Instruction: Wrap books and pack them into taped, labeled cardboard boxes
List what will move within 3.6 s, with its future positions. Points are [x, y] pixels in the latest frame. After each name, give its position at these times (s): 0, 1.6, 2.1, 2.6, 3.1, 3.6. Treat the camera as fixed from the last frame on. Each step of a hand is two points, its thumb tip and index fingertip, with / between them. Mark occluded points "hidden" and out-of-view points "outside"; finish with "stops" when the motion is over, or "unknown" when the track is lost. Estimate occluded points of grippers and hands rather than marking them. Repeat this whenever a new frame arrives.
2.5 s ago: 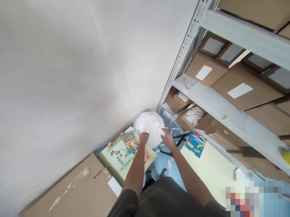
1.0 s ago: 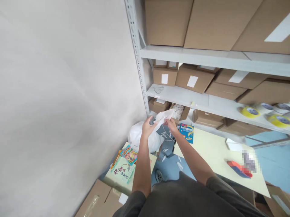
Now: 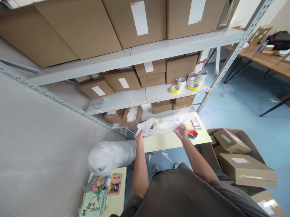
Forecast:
white foam wrap sheet: [163, 125] [170, 136] [165, 139] [166, 140] [163, 141] [169, 139]
left hand: [143, 128]/[141, 128] [147, 143]/[146, 142] unknown
right hand: [180, 123]/[177, 121] [193, 135]/[195, 133] [177, 141]/[176, 136] [173, 142]/[171, 136] [164, 138]/[164, 134] [150, 134]/[149, 131]

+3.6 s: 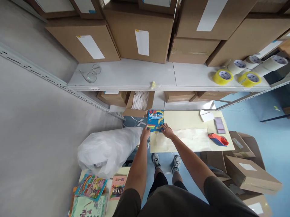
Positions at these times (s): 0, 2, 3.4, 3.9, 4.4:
white foam wrap sheet: [182, 140] [182, 140] [185, 135] [179, 136] [175, 133]
blue picture book: [155, 121] [168, 137] [186, 136] [180, 137] [175, 136]
left hand: [150, 128]/[150, 127] [161, 143]/[161, 142] [193, 151]/[194, 146] [174, 143]/[174, 142] [171, 140]/[169, 138]
right hand: [162, 130]/[161, 125] [171, 147]/[171, 140] [193, 141]/[191, 138] unknown

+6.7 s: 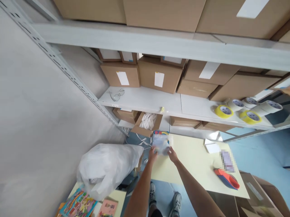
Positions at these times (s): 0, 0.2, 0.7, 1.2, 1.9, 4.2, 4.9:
white foam wrap sheet: [162, 144] [162, 144] [165, 147] [169, 152] stops
blue picture book: [161, 143] [160, 143] [164, 145] [168, 150] stops
left hand: [158, 152]/[158, 147] [158, 153]/[156, 146] [167, 158]/[161, 149] [175, 185]/[166, 173] outside unknown
right hand: [165, 150]/[166, 147] [170, 152]/[170, 148] [186, 157]/[183, 149] [192, 171]/[185, 158] outside unknown

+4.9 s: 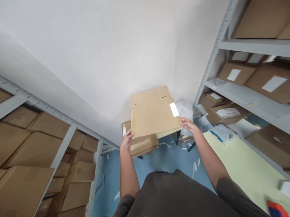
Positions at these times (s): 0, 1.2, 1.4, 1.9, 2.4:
brown cardboard box with white label: [153, 113] [240, 114] [239, 117] [255, 137] [271, 149]
left hand: [134, 134]/[134, 128] [200, 115]/[204, 113] [202, 115]/[207, 114] [209, 125]/[213, 122] [221, 130]/[223, 124]
right hand: [180, 124]/[180, 119] [251, 165]/[257, 165] [250, 172]/[256, 172] [266, 185]/[274, 185] [264, 186]/[276, 184]

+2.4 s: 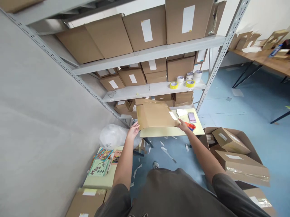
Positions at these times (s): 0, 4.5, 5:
brown cardboard box with white label: [156, 115] [162, 114] [162, 114]
right hand: [175, 127]/[175, 120] [173, 111]/[177, 106] [177, 108]/[179, 108]

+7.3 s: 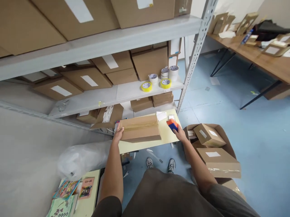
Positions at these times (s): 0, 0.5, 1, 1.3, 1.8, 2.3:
brown cardboard box with white label: hidden [141, 133] [142, 135] [140, 137] [136, 140] [136, 140]
orange and blue tape dispenser: [172, 125] [137, 126] [136, 130] [135, 132] stops
right hand: [173, 129]/[174, 126] [140, 126]/[143, 127] [139, 130]/[142, 129] stops

